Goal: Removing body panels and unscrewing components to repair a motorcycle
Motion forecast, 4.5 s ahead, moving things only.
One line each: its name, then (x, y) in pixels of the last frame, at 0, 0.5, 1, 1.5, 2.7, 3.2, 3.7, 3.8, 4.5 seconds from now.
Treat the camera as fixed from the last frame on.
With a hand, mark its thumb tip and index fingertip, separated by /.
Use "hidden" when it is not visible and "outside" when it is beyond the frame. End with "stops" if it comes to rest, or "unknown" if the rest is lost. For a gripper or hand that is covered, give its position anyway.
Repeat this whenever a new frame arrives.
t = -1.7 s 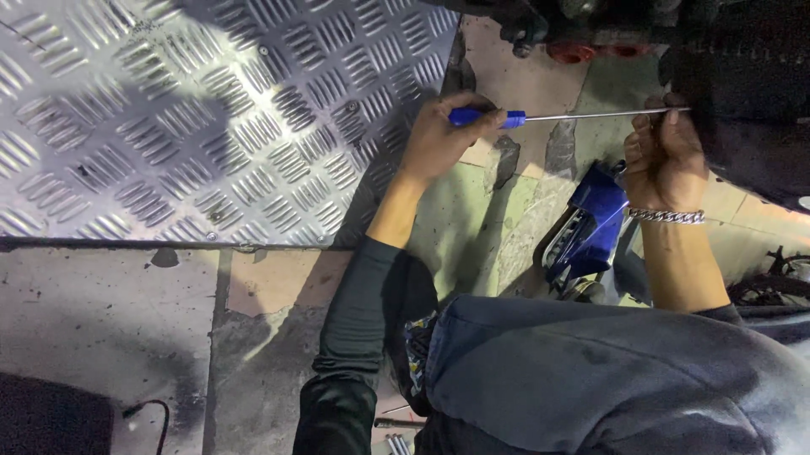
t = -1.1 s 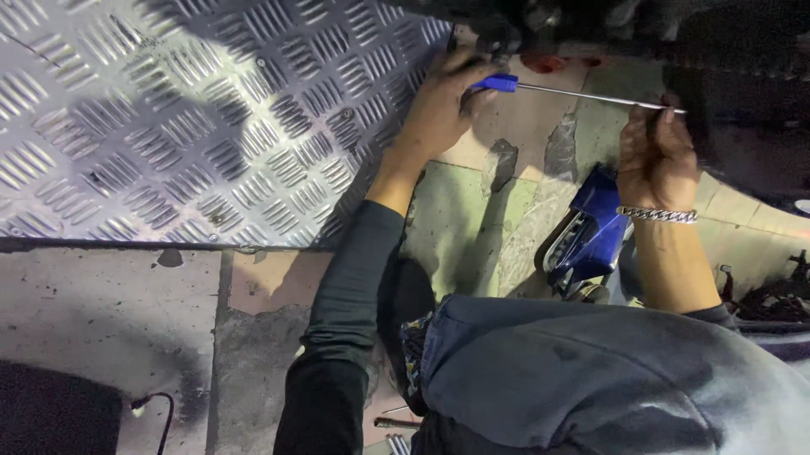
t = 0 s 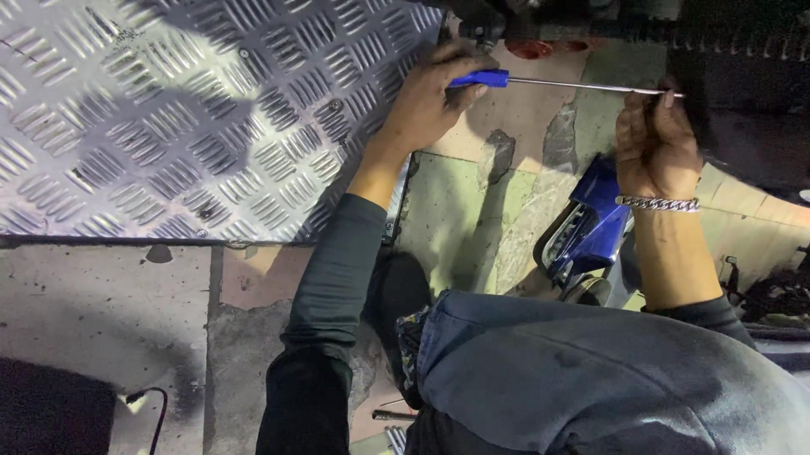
blue-handled screwdriver: (561, 85) (569, 74) (558, 89) (557, 82) (555, 79) (555, 79) (557, 87) (555, 90) (535, 107)
left hand: (486, 85)/(495, 66) (480, 67)/(484, 47) (502, 81)/(485, 60) (428, 55)/(424, 55) (451, 58)/(439, 41) (453, 68)/(446, 46) (463, 67)/(448, 53) (446, 54)/(427, 97) (624, 121)/(616, 97)
right hand: (663, 100)/(667, 87) (663, 99)/(673, 81) (634, 91)/(635, 104) (632, 85)/(632, 110) (640, 86)/(631, 95) (643, 77)/(627, 93) (636, 78)/(625, 93) (628, 85)/(615, 94) (592, 98)/(587, 109)

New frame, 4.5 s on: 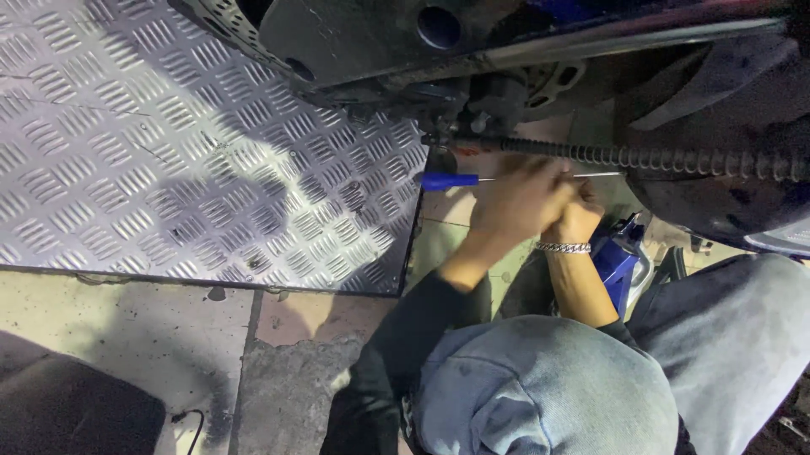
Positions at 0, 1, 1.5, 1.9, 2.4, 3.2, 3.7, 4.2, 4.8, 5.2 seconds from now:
blue-handled screwdriver: (513, 178) (593, 280) (716, 281) (732, 286) (760, 299) hidden hidden hidden (581, 315) (624, 362)
long blue side skirt panel: (769, 243) (769, 243) outside outside outside outside outside (531, 276) (499, 230) (696, 297)
left hand: (570, 185)/(566, 168) (611, 168)/(593, 160) outside outside outside (796, 333)/(805, 300) (647, 183)/(597, 192) (306, 202)/(287, 218) (396, 209)/(381, 198) (671, 300)/(667, 294)
right hand: (556, 170)/(555, 178) (660, 255)/(642, 258) outside/(774, 240) (804, 239)/(767, 242) outside/(784, 242) outside/(794, 287) outside (577, 241)/(561, 249) (606, 268)/(575, 271) (665, 313)/(647, 304)

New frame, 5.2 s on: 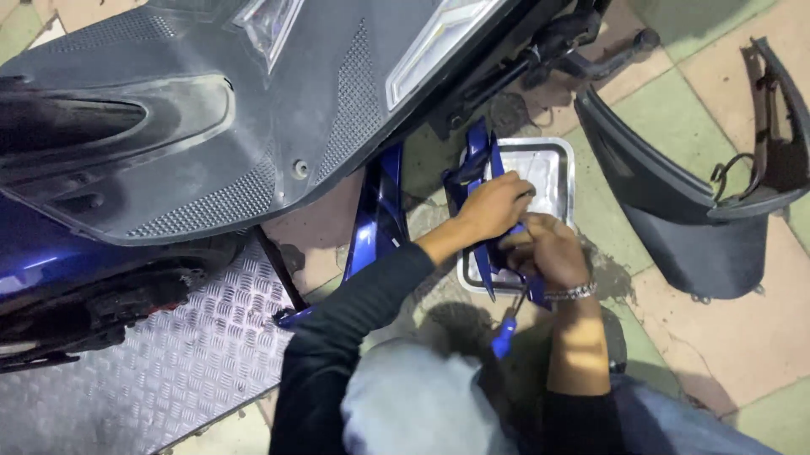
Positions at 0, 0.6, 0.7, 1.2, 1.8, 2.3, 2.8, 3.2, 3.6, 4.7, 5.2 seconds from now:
blue-handled screwdriver: (519, 301) (493, 232) (508, 172) (584, 72) (636, 90) outside outside outside outside outside outside
left hand: (528, 199)/(531, 193) (410, 185)/(407, 156) (410, 143)/(387, 74) (422, 133)/(420, 19) (594, 82)/(554, 48) unknown
right hand: (530, 219)/(520, 218) (528, 136)/(517, 129) (548, 63)/(530, 50) outside outside outside outside outside outside unknown

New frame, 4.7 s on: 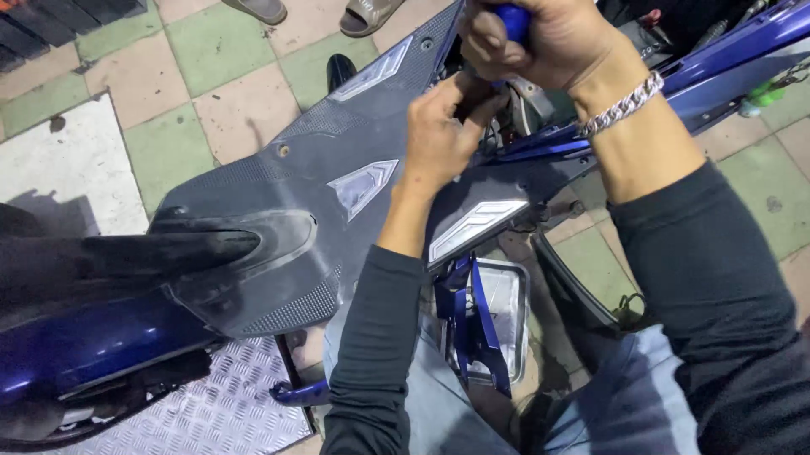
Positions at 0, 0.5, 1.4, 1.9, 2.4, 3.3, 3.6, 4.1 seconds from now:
blue-handled screwdriver: (504, 66) (505, 73) (498, 65) (482, 62) (459, 75) (466, 122) (455, 144) (462, 112)
left hand: (498, 101)/(490, 90) (509, 103)/(502, 97) (503, 104)/(493, 103) (501, 108)/(483, 112) (496, 101)/(489, 102) (507, 113)/(493, 104) (492, 128)/(485, 125) (489, 100)/(493, 98)

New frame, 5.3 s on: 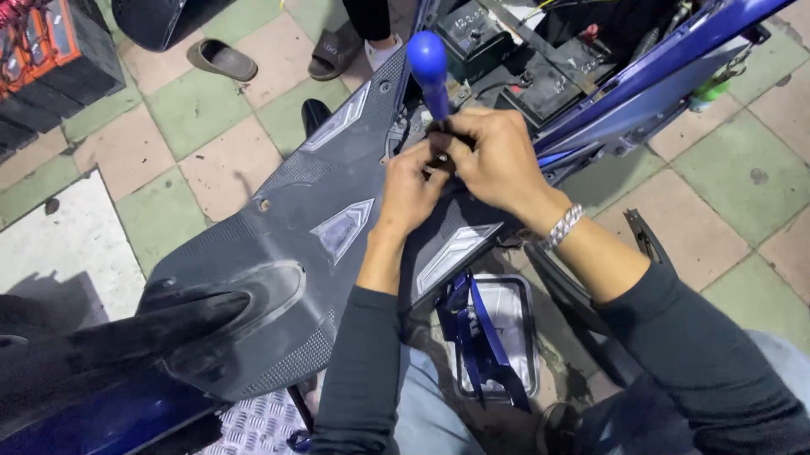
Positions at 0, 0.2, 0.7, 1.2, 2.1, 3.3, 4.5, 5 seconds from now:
blue-handled screwdriver: (439, 107) (440, 102) (424, 115) (434, 132) (427, 131) (438, 132) (648, 192) (676, 159)
left hand: (449, 162)/(446, 160) (452, 162)/(439, 159) (440, 187)/(443, 172) (443, 185)/(447, 177) (437, 179)/(439, 179) (444, 178)/(438, 180) (556, 280)/(554, 271) (509, 317)/(506, 314)
right hand: (436, 135)/(440, 145) (436, 135)/(441, 139) (431, 143)/(429, 130) (438, 137)/(433, 127) (441, 140)/(435, 139) (441, 134)/(446, 141) (618, 199)/(613, 199) (624, 191)/(626, 193)

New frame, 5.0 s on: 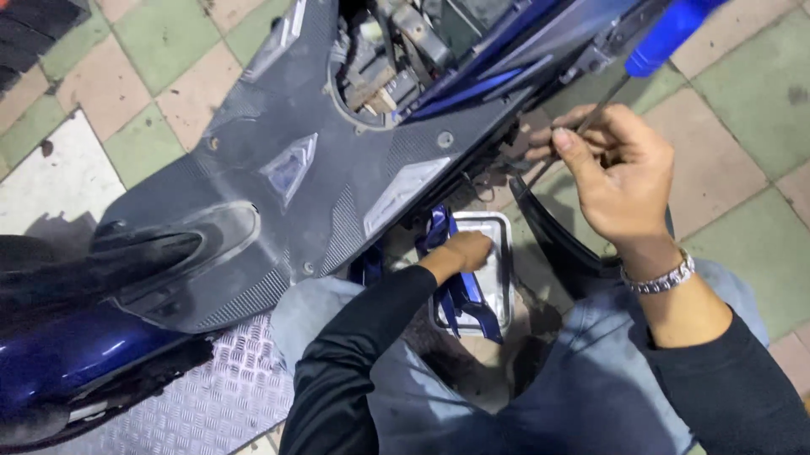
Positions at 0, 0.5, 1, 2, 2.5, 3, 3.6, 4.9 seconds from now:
blue-handled screwdriver: (616, 88) (434, 16) outside outside outside outside outside outside
left hand: (483, 260)/(481, 257) (414, 156)/(413, 122) (341, 33)/(334, 29) (345, 31)/(330, 33) outside outside outside outside
right hand: (553, 131)/(559, 133) (371, 89)/(390, 102) outside unknown

